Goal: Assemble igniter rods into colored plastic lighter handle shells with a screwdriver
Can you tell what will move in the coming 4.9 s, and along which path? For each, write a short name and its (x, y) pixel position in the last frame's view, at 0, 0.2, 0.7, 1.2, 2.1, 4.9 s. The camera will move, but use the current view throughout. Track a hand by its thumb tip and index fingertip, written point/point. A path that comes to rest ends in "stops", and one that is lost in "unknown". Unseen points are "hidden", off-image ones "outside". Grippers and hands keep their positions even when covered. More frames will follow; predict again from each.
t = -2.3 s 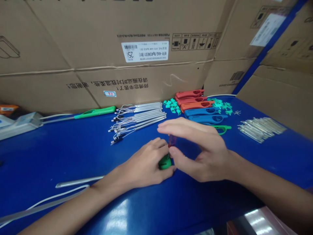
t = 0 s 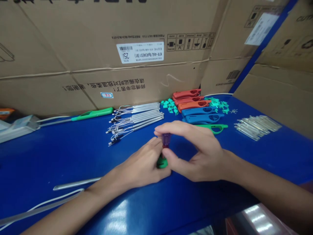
purple-handled screwdriver: (166, 141) (166, 139) (191, 128) hidden hidden (260, 159)
green handle shell cover half: (161, 163) (162, 162) (167, 163) (151, 166) (139, 166) (243, 155)
metal igniter rod with wires: (81, 183) (81, 183) (81, 183) (66, 188) hidden (200, 132)
left hand: (169, 165)/(167, 160) (171, 165)/(166, 160) (165, 157)/(165, 162) (164, 135)/(160, 148) (123, 171)/(125, 164) (165, 109)/(165, 104)
right hand: (170, 147)/(155, 133) (172, 143)/(153, 132) (193, 122)/(181, 125) (166, 141)/(167, 142) (238, 109)/(241, 112) (239, 161)/(236, 160)

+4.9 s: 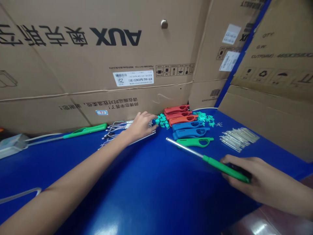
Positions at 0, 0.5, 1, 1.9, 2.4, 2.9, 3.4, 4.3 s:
purple-handled screwdriver: (240, 171) (188, 154) (149, 167) (162, 156) (169, 151) (178, 156) (188, 162) hidden
green handle shell cover half: (225, 168) (148, 174) (146, 181) (150, 186) (173, 168) (176, 165) stops
green handle shell base half: hidden hidden hidden (147, 196) (146, 182) (144, 190) (142, 190) (143, 193)
metal igniter rod with wires: (185, 148) (155, 167) (125, 185) (123, 192) (115, 187) (58, 205) (55, 211) (72, 197)
clear lighter gas tank: hidden hidden hidden hidden (156, 176) (151, 184) (148, 180) (173, 162)
teal plastic trigger: hidden hidden hidden hidden (136, 185) (129, 193) hidden hidden
left hand: (156, 125)/(157, 120) (137, 183)/(138, 181) (135, 188)/(133, 191) (132, 190)/(132, 193) (125, 190)/(132, 180) (128, 200)/(133, 190) (133, 192)/(139, 187) (130, 184)/(132, 188)
right hand: (223, 175)/(221, 173) (151, 179)/(151, 169) (141, 184)/(146, 190) (141, 185)/(143, 187) (157, 153)/(162, 156) (149, 192)/(149, 186) (147, 186)/(151, 183) (172, 165)/(174, 168)

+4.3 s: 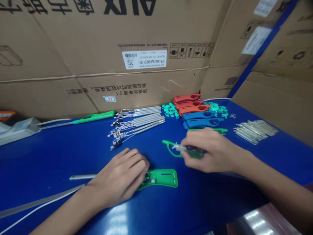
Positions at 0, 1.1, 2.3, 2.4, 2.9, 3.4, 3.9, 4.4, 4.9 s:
purple-handled screwdriver: hidden (197, 152) (195, 154) (195, 154) (171, 175) (168, 179) (175, 166) (178, 164) (201, 140)
green handle shell base half: (156, 178) (150, 177) (159, 169) (159, 170) (155, 164) (149, 174) (155, 173) stops
metal igniter rod with wires: (88, 177) (119, 173) (133, 172) (133, 171) (134, 167) (143, 163) (139, 164) (138, 166) (138, 163)
teal plastic trigger: hidden (142, 176) (148, 169) (148, 168) (147, 170) (148, 169) (142, 167) (150, 160) (174, 142)
left hand: (142, 169)/(144, 173) (121, 175)/(124, 176) (148, 174)/(148, 174) (148, 173)/(149, 174) (144, 171)/(147, 172) (145, 167)/(145, 173) (138, 172)/(138, 176) (143, 172)/(142, 178) (144, 168)/(145, 160)
right hand: (188, 152)/(189, 156) (157, 194)/(159, 175) (158, 174)/(157, 168) (157, 175)/(156, 169) (157, 174)/(155, 169) (156, 177)/(158, 171) (159, 171)/(161, 167) (154, 170)/(165, 161) (176, 147)/(177, 144)

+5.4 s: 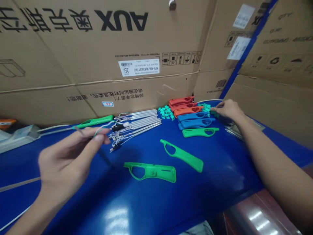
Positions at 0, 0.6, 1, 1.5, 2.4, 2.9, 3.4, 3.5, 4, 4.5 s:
purple-handled screwdriver: (200, 120) (207, 107) (191, 121) (178, 155) (175, 151) (183, 146) (184, 148) (184, 150) (200, 151) hidden
green handle shell cover half: (185, 156) (185, 156) (185, 156) (185, 156) (185, 156) (181, 157) (182, 156) (181, 160) (163, 172) (162, 170)
green handle shell base half: (153, 172) (153, 172) (153, 172) (153, 172) (152, 168) (151, 166) (156, 172) (156, 172) (151, 177) (158, 176)
metal igniter rod with wires: (95, 145) (120, 138) (139, 147) (139, 143) (136, 137) (139, 138) stops
left hand: (104, 139)/(107, 131) (113, 133)/(110, 130) (128, 151)/(125, 143) (129, 153)/(130, 154) (116, 146)/(114, 143) (131, 178)/(132, 166) (129, 175)/(133, 170) (128, 174)/(131, 172) (132, 175)/(136, 172) (132, 176)/(136, 171)
right hand: (210, 107)/(214, 109) (195, 108)/(196, 111) (180, 123)/(182, 127) (168, 181)/(167, 162) (166, 170)/(170, 156) (174, 156)/(177, 150) (184, 161)/(188, 153) (184, 167)/(186, 159) (169, 182)/(166, 174) (167, 175)/(158, 171)

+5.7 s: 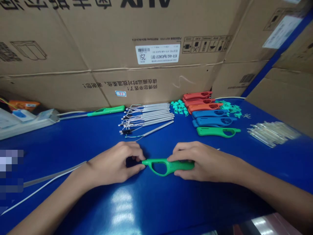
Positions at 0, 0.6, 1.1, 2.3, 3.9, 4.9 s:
purple-handled screwdriver: hidden (215, 145) (196, 154) hidden (247, 153) (187, 134)
green handle shell cover half: (172, 166) (169, 158) (166, 152) (204, 143) (219, 129) (219, 129)
green handle shell base half: (170, 170) (169, 160) (166, 154) (204, 146) (218, 132) (218, 132)
green lighter with metal rod: (105, 112) (105, 112) (105, 112) (105, 112) (111, 103) (162, 171)
left hand: (145, 166)/(145, 167) (145, 158)/(146, 159) (139, 150)/(134, 159) (154, 145)/(156, 151) (109, 109)/(108, 110) (173, 179)/(169, 168)
right hand: (178, 174)/(168, 167) (175, 166)/(167, 159) (179, 163)/(186, 164) (231, 151)/(219, 150) (228, 154)/(220, 152) (171, 135)/(183, 142)

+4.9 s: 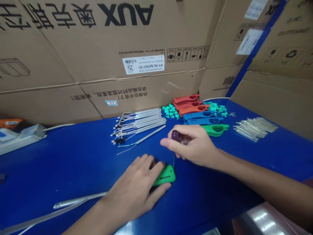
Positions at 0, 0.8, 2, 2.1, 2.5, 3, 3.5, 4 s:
purple-handled screwdriver: (176, 138) (163, 154) (170, 148) (171, 151) (170, 151) (169, 150) stops
right hand: (160, 142)/(173, 147) (166, 161)/(157, 148) (174, 153)/(162, 145) (174, 156)/(162, 149) (176, 155)/(164, 147) (170, 156)/(163, 146) (170, 157)/(164, 142) (172, 157)/(158, 142)

